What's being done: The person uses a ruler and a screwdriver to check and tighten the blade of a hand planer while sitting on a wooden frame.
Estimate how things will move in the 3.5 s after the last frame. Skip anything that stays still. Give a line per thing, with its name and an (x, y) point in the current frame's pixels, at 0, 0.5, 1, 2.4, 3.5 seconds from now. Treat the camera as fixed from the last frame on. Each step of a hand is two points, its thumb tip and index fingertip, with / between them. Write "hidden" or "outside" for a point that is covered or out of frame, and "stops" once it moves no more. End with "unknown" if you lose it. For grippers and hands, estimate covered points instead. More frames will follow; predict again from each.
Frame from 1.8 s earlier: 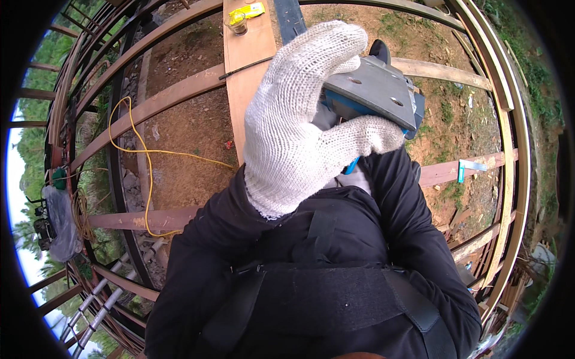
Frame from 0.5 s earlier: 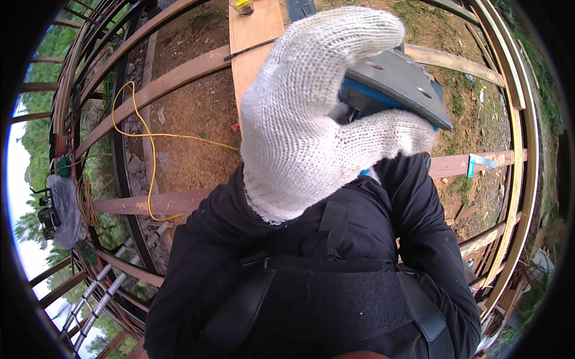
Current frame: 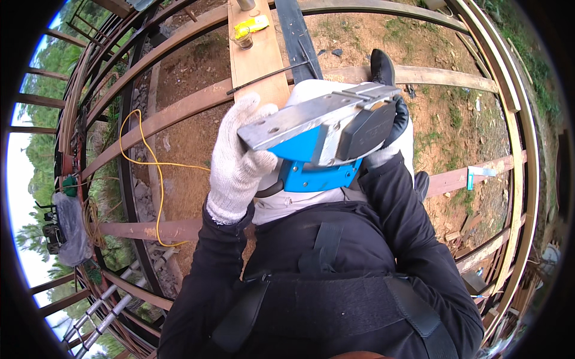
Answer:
blue electric hand planer: (322, 135) (332, 144) (342, 145) (323, 155) (314, 163)
steel try square ruler with teal handle: (476, 172) (476, 172) (476, 172) (476, 172) (464, 174)
left hand: (274, 162)/(250, 99) (266, 126)/(266, 102) (281, 115)/(287, 90) (274, 100)/(288, 93) (287, 91)/(291, 87)
right hand: (389, 94)/(375, 70) (412, 149)/(413, 121) (401, 184)/(417, 142) (450, 163)/(453, 160) (458, 195)/(455, 198)

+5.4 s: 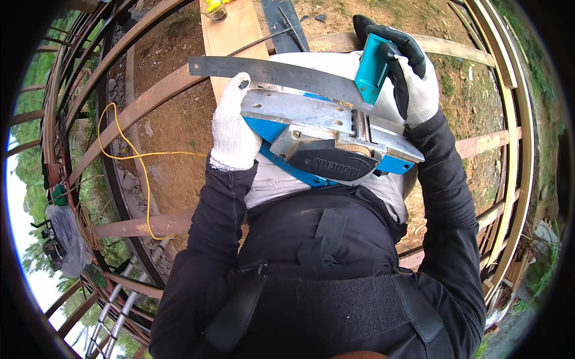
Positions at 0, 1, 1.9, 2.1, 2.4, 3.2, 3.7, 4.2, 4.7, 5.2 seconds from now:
steel try square ruler with teal handle: (310, 79) (302, 88) (304, 90) (303, 88) (299, 90) (311, 85) (311, 86) (307, 87) (302, 85) (307, 87)
left hand: (255, 93)/(249, 78) (242, 90)/(250, 83) (234, 91)/(248, 83) (240, 95)/(250, 82) (247, 92)/(255, 81) (251, 82)/(267, 70) (251, 82)/(269, 70) (241, 89)/(257, 78) (243, 94)/(252, 79) (236, 83)/(248, 79)
right hand: (391, 54)/(378, 29) (368, 58)/(361, 35) (378, 69)/(370, 44) (378, 68)/(374, 42) (370, 70)/(365, 33) (384, 69)/(382, 45) (383, 69)/(380, 46) (383, 70)/(382, 46) (377, 71)/(376, 45) (375, 72)/(377, 44)

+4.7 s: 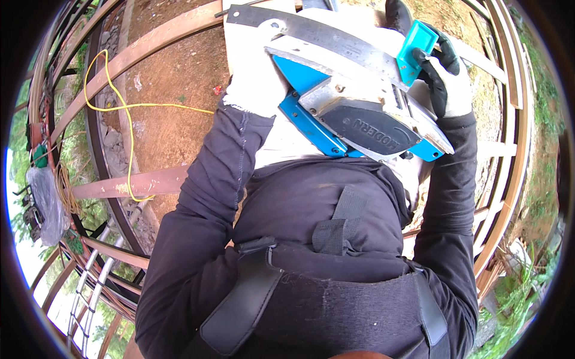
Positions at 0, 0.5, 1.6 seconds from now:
blue electric hand planer: (354, 108) (349, 111) (335, 109)
steel try square ruler with teal handle: (341, 42) (345, 46) (379, 25)
left hand: (268, 39)/(278, 27) (260, 27)/(273, 26) (260, 18)/(279, 20)
right hand: (418, 52)/(420, 28) (414, 52)/(420, 27) (446, 53)/(448, 32)

